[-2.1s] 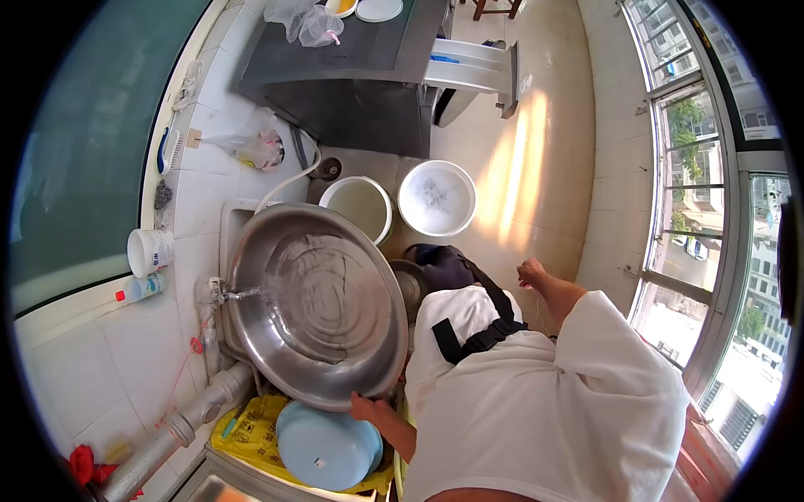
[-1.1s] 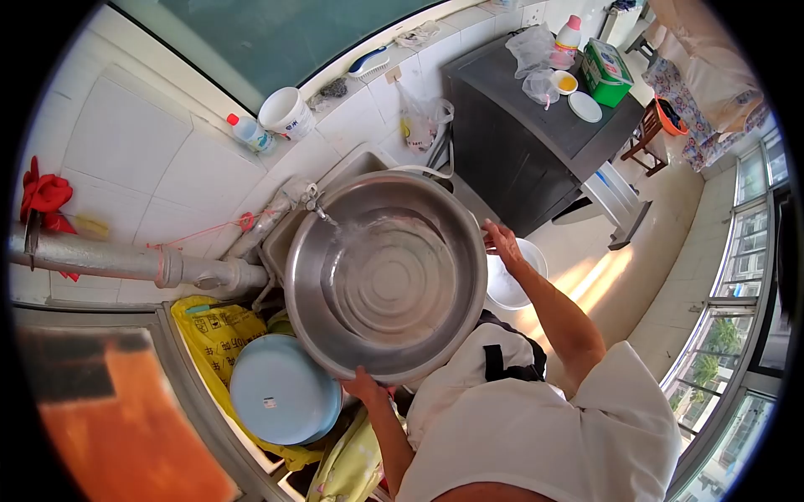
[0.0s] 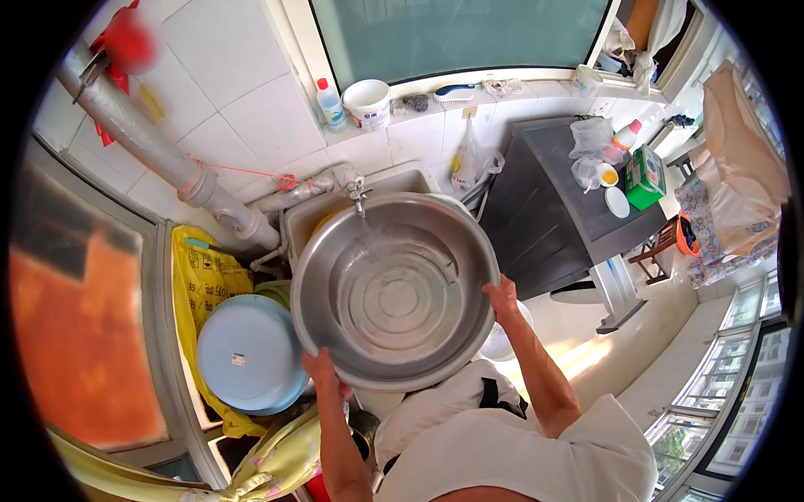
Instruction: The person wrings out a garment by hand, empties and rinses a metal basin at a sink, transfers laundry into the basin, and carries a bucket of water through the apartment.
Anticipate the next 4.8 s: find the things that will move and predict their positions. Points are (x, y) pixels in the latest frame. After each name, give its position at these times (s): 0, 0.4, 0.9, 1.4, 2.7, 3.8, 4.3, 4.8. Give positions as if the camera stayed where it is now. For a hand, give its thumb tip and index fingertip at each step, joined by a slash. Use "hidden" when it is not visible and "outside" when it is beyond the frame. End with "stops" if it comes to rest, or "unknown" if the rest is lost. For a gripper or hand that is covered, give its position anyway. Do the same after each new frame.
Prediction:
left hand: (324, 348)/(317, 341) (320, 345)/(312, 337) (317, 339)/(309, 333) (323, 343)/(310, 339) (343, 361)/(328, 352) (341, 359)/(338, 355) (337, 358)/(327, 347) (341, 361)/(331, 348)
right hand: (484, 287)/(486, 277) (483, 292)/(486, 280) (479, 293)/(485, 281) (479, 292)/(483, 282) (518, 354)/(515, 353) (518, 372)/(515, 373) (518, 368)/(514, 369) (515, 366)/(511, 365)

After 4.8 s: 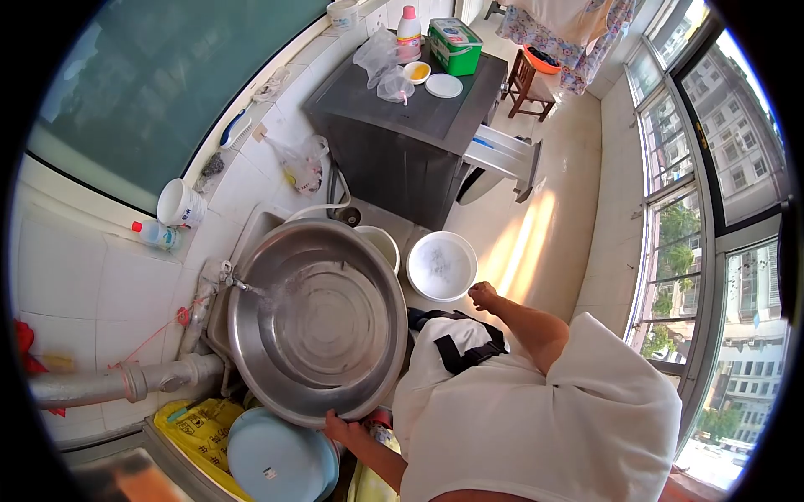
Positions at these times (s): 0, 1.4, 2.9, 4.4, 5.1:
left hand: (331, 411)/(319, 406) (330, 412)/(315, 415) (310, 411)/(301, 408) (339, 406)/(335, 404) (341, 406)/(335, 403)
right hand: (470, 292)/(468, 293) (395, 239)/(396, 244) (376, 272)/(374, 261) stops

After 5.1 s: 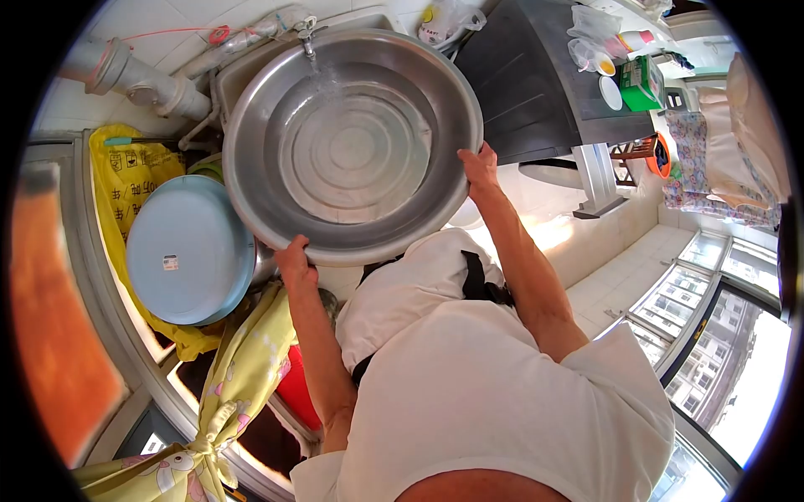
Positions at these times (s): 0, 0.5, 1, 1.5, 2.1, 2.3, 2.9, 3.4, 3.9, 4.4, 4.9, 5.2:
large stainless steel basin: (353, 147) (352, 144) (352, 143) (353, 142) (352, 141) (352, 140) (347, 137) (347, 141) (346, 141) (346, 141) (365, 138) (372, 138)
left hand: (306, 238)/(298, 230) (305, 237)/(297, 230) (302, 237)/(296, 230) (306, 240)/(296, 230) (303, 239)/(293, 231) (303, 239)/(292, 231) (302, 240)/(284, 229) (278, 232)/(263, 223) (263, 218)/(257, 213) (262, 215)/(255, 205) (296, 232)/(291, 220) (309, 237)/(298, 221)

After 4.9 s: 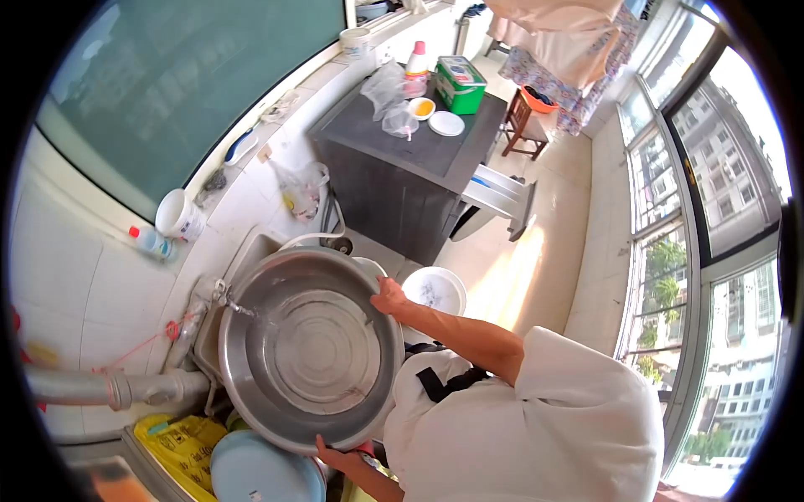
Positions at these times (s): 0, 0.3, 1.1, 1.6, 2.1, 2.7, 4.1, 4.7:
large stainless steel basin: (312, 350) (314, 349) (302, 356) (302, 357) (302, 359) (302, 362) stops
left hand: (318, 436)/(312, 429) (327, 436)/(316, 428) (304, 442)/(295, 437) (300, 440)/(295, 436) (322, 438)/(312, 436) (329, 439)/(312, 437) stops
right hand: (376, 297)/(378, 277) (376, 299)/(375, 279) (379, 321)/(374, 306) (380, 322)/(376, 307) (377, 322)/(377, 308) (374, 317)/(376, 306) stops

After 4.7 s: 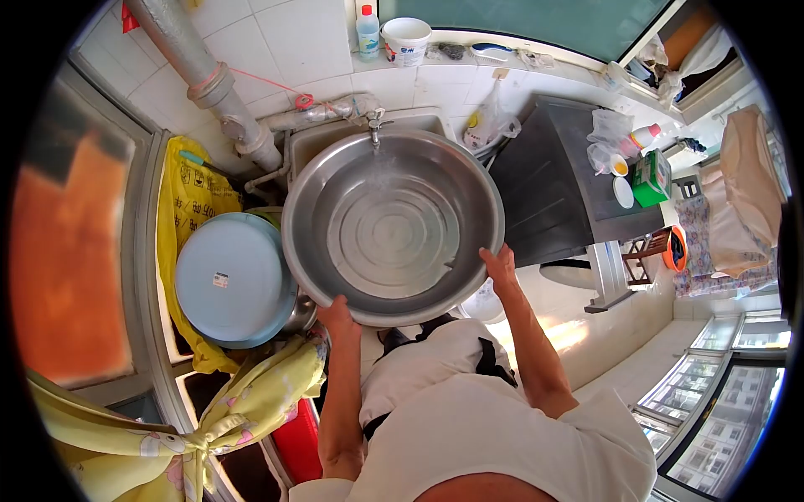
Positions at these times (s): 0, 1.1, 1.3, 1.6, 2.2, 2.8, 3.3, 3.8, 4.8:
left hand: (344, 298)/(329, 286) (340, 297)/(328, 286) (334, 293)/(323, 283) (325, 285)/(317, 274) (318, 272)/(313, 263) stops
right hand: (483, 249)/(486, 242) (466, 174)/(471, 167) (472, 179)/(476, 172) (484, 191)/(486, 184) (490, 198)/(493, 191) (489, 197)/(493, 190) (488, 191)/(495, 181) (406, 127)/(405, 116) (370, 124)/(381, 126)

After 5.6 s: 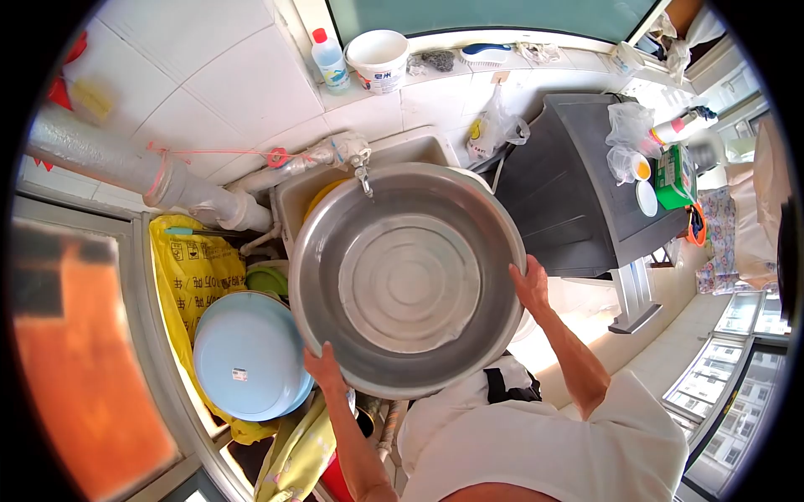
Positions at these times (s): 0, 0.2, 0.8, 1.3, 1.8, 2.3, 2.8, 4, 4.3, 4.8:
large stainless steel basin: (407, 280) (410, 281) (418, 285) (421, 283) (429, 276) (431, 269) (428, 275) (423, 285) (427, 285) (445, 290)
chrome tap: (361, 168) (361, 168) (361, 168) (361, 168) (360, 174) (350, 163) (350, 154) (354, 166) stops
left hand: (328, 345)/(316, 337) (326, 344)/(316, 338) (321, 343)/(315, 338) (322, 343)/(311, 339) (371, 188)/(353, 188) (360, 168)/(356, 177) (362, 160)/(353, 174) (327, 254)/(316, 251) (324, 260)/(315, 257) (335, 279)/(326, 279)
right hand: (512, 266)/(520, 262) (514, 264)/(520, 263) (518, 272)/(526, 266) (519, 276)/(526, 268) (519, 276)/(524, 274) (518, 274)/(524, 271) (516, 292)/(523, 290) (513, 314)/(518, 318) (516, 305)/(522, 313) (533, 307)/(540, 319)

